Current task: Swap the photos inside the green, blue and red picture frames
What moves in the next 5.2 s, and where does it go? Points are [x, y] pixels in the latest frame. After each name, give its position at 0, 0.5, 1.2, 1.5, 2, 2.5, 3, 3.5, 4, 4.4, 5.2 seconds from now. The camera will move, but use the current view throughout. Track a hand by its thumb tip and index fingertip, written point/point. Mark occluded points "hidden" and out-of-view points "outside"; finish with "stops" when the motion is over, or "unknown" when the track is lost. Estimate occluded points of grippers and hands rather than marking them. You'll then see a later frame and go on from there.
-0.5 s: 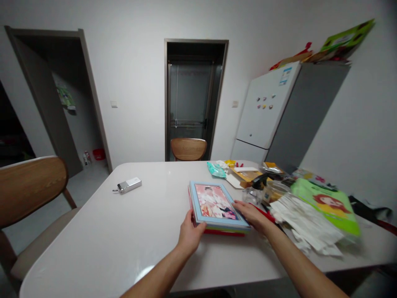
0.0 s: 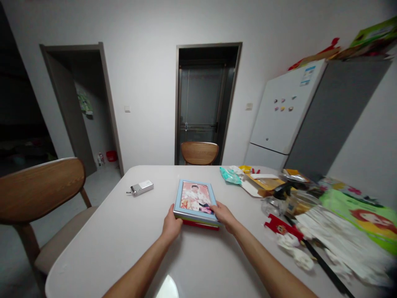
light blue picture frame: [196, 200] [182, 200] [182, 200] [182, 200] [185, 197] [192, 204] [187, 288] [195, 269] [190, 262] stops
green picture frame: [196, 220] [177, 203] stops
red picture frame: [198, 225] [170, 232] stops
brown backing board with stand: hidden hidden hidden hidden hidden hidden [184, 290] [193, 269] [188, 261] [187, 261] [184, 260]
pink couple photo with beige back: [196, 198] [173, 211] [173, 211] [173, 211] [184, 198] [185, 206] hidden hidden hidden hidden hidden
right hand: [210, 206]/[206, 203] [197, 190]/[200, 177] [191, 190]/[185, 197] [194, 174]/[191, 195] [200, 207]/[203, 211] [203, 211]/[210, 193] outside outside/[162, 291] outside/[161, 285] [205, 245]/[201, 243] [169, 253]/[168, 254]

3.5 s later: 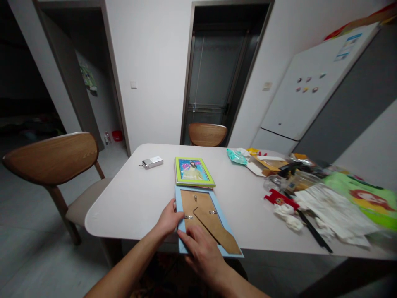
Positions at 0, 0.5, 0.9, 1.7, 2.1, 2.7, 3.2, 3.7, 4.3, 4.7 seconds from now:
light blue picture frame: [203, 220] [198, 216] [198, 216] [195, 216] [194, 216] [195, 217] [192, 216] [194, 219] [198, 217] [204, 219]
brown backing board with stand: [203, 218] [198, 214] [196, 214] [194, 213] [192, 214] [194, 215] [191, 213] [195, 211] [152, 210] [154, 211]
left hand: [184, 214]/[185, 201] [178, 211]/[176, 198] [178, 221]/[176, 202] [177, 220]/[175, 202] [176, 220]/[175, 202] [176, 220]/[176, 203] [176, 220]/[175, 203] [181, 215]/[177, 205] [141, 204]/[140, 209] [148, 206]/[145, 199]
right hand: [192, 252]/[177, 232] [182, 244]/[176, 228] [211, 206]/[207, 205] [181, 209]/[179, 211] [200, 237]/[194, 233] [189, 198]/[186, 199] [201, 226]/[195, 220] [203, 220]/[200, 211] [215, 213]/[215, 202] [221, 210]/[219, 195]

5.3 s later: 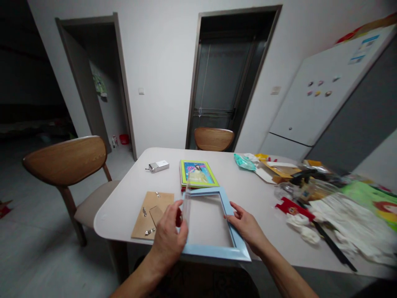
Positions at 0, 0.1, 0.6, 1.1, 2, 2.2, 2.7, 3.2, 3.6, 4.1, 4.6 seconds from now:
pink couple photo with beige back: [187, 209] [179, 207] [183, 218] [182, 217] [200, 211] [212, 219] [208, 218] [212, 217] [208, 219] stops
left hand: [182, 221]/[183, 203] [170, 218]/[168, 206] [166, 235]/[165, 224] [182, 247]/[187, 225] [193, 219]/[192, 208] [191, 227]/[186, 210] [201, 257]/[199, 229] [197, 258]/[195, 224] [197, 260]/[197, 227] [201, 263]/[199, 235] [199, 264]/[190, 214]
right hand: [226, 214]/[228, 201] [228, 216]/[229, 205] [228, 219]/[228, 210] [206, 214]/[204, 205] [212, 211]/[206, 208] [223, 212]/[217, 203] [219, 210]/[213, 204] [221, 208]/[215, 200] [218, 208]/[214, 207] [216, 212]/[220, 200] [224, 214]/[224, 206]

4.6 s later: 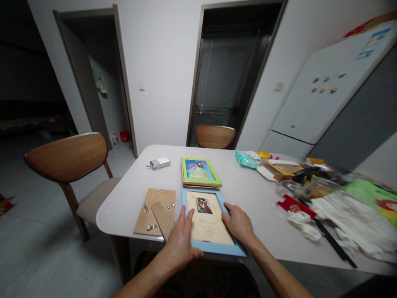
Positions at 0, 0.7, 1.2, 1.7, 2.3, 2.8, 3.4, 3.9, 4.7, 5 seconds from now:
light blue picture frame: [209, 220] [206, 217] [204, 219] [205, 218] [205, 218] [201, 219] stops
brown backing board with stand: [156, 212] [156, 212] [156, 212] [155, 213] [202, 216] stops
left hand: [200, 258]/[191, 211] [194, 252]/[189, 211] [180, 253]/[180, 215] [144, 237]/[146, 218] [202, 243]/[201, 225] [197, 263]/[195, 230] [189, 256]/[189, 241] [189, 255]/[189, 240] [193, 253]/[190, 239] [194, 254]/[192, 239]
right hand: [225, 211]/[225, 203] [211, 217]/[219, 206] [211, 216]/[214, 203] [161, 232]/[159, 214] [223, 237]/[213, 221] [218, 235]/[208, 223] [214, 234]/[205, 222] [213, 236]/[204, 224] [212, 218]/[207, 212] [212, 213]/[211, 215]

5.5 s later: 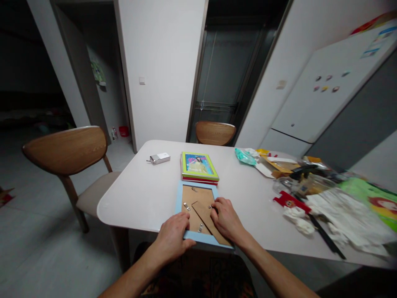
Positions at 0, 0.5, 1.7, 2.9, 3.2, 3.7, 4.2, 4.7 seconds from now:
light blue picture frame: [202, 214] [201, 213] [201, 214] [223, 204] [230, 194] [251, 203] [250, 197] [250, 199]
brown backing board with stand: [200, 211] [200, 210] [199, 211] [220, 199] hidden hidden hidden hidden
pink couple photo with beige back: hidden hidden hidden hidden [230, 192] [250, 200] stops
left hand: [192, 245]/[191, 231] [193, 246]/[191, 232] [191, 246]/[190, 230] [224, 241]/[221, 233] [230, 213]/[220, 199] [226, 222]/[225, 206] [236, 220]/[233, 206] [202, 190]/[198, 179]
right hand: [213, 208]/[210, 209] [215, 208]/[212, 208] [193, 196]/[190, 195] [214, 212]/[208, 213] [256, 200]/[258, 190] [280, 205]/[276, 199] [264, 198]/[262, 192] [222, 180]/[222, 174]

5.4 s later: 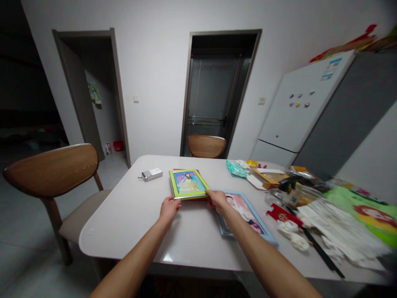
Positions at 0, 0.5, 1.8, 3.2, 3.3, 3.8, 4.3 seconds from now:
green picture frame: [189, 184] [196, 196] [184, 235] stops
left hand: [180, 198]/[179, 197] [184, 204]/[182, 195] [163, 236]/[161, 215] stops
right hand: [206, 190]/[206, 193] [212, 195]/[217, 182] [199, 224]/[195, 223] [176, 211]/[175, 213] [179, 208]/[178, 210] [178, 213]/[175, 208] [182, 251]/[179, 253]

